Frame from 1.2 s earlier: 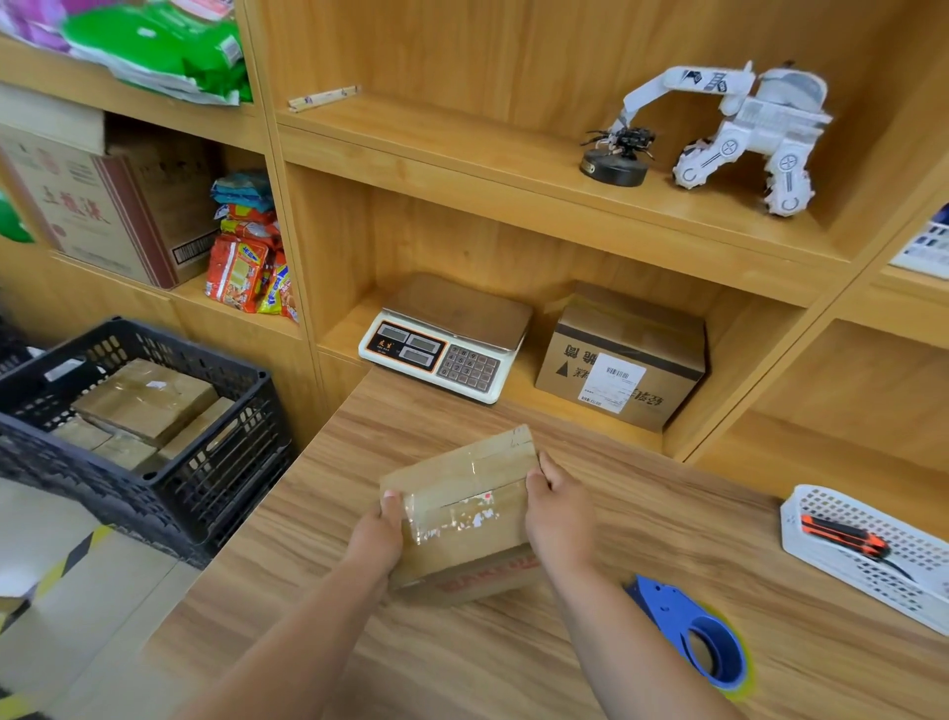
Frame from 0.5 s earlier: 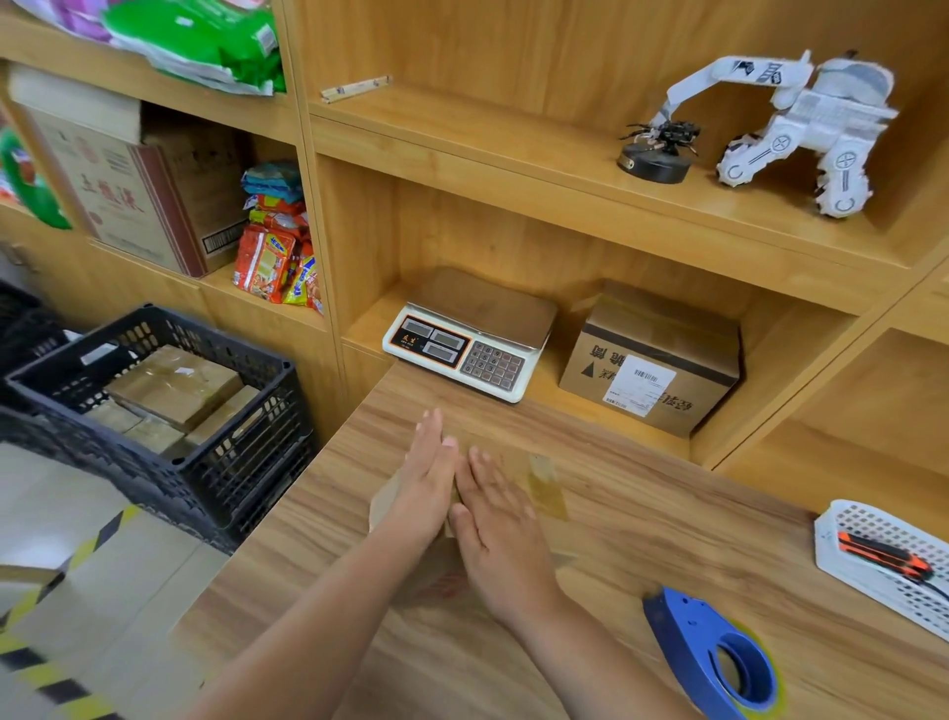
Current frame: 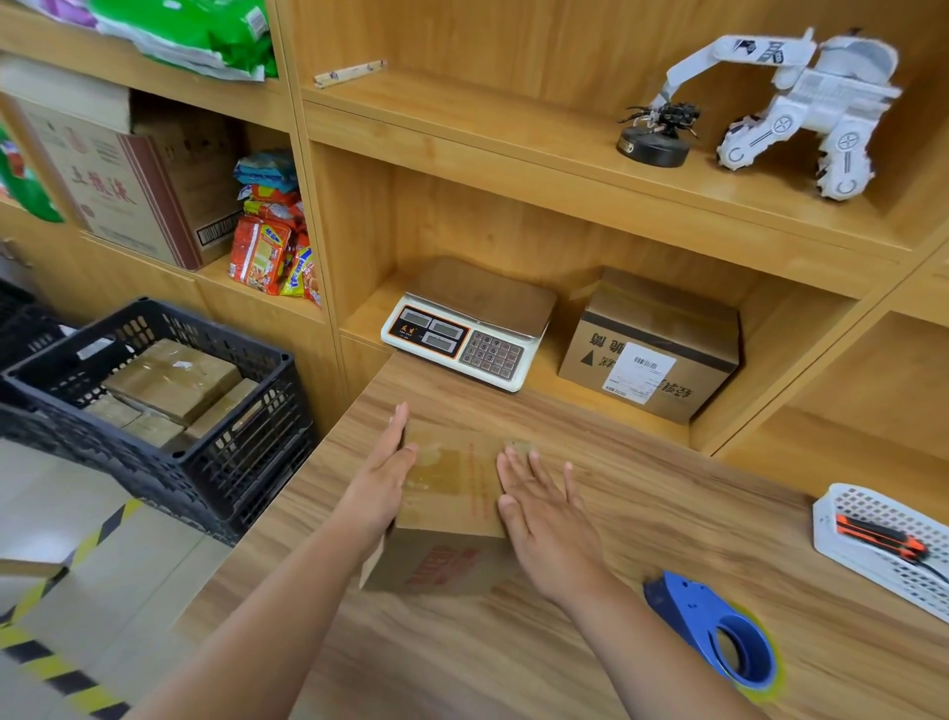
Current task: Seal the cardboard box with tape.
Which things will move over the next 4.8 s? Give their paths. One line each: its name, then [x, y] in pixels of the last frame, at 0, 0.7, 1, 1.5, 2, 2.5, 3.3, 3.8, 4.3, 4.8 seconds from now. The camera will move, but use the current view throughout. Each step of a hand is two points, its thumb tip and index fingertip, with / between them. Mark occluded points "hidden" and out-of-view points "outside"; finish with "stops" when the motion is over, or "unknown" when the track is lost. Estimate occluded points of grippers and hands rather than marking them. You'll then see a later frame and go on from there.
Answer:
small taped cardboard box with red print and shipping label: [452, 515] [447, 512] [448, 511] [461, 510] [457, 512] [466, 512] [476, 510] [462, 506] stops
left hand: [410, 437]/[405, 397] [420, 438]/[407, 412] [434, 441]/[407, 411] [429, 438]/[409, 409] [425, 433]/[393, 409] [444, 472]/[422, 466] [405, 458]/[424, 473] [429, 450]/[420, 420] [446, 452]/[411, 419] [451, 451]/[427, 407]
right hand: [512, 496]/[506, 445] [444, 446]/[520, 413] [463, 444]/[501, 412] [502, 449]/[507, 463] [463, 462]/[547, 423] [492, 483]/[529, 454] [543, 459]/[545, 442] [470, 493]/[477, 431] [488, 492]/[478, 453] [487, 501]/[486, 446]

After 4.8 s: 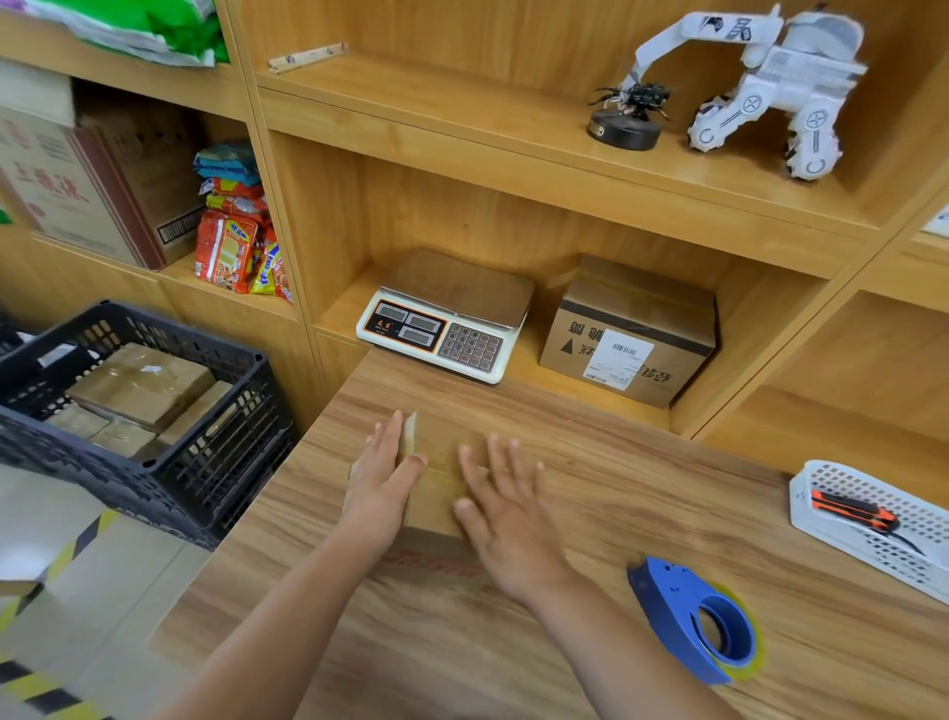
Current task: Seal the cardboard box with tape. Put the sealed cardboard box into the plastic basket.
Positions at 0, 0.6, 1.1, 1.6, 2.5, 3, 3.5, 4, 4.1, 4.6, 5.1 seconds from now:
small taped cardboard box with red print and shipping label: [443, 500] [460, 506] [449, 508] [445, 500] [413, 515] [197, 574] outside outside outside outside [56, 325]
left hand: [424, 450]/[400, 406] [422, 454]/[402, 406] [396, 455]/[410, 442] [379, 481]/[381, 459] [328, 547]/[345, 507] [82, 644]/[94, 584] outside outside outside outside [1, 320]/[20, 312]
right hand: [462, 501]/[462, 443] [535, 534]/[529, 483] [554, 467]/[513, 489] [560, 488]/[535, 519] [481, 524]/[469, 515] [272, 552]/[281, 556] outside outside outside [20, 340]/[23, 341] [75, 342]/[101, 337]

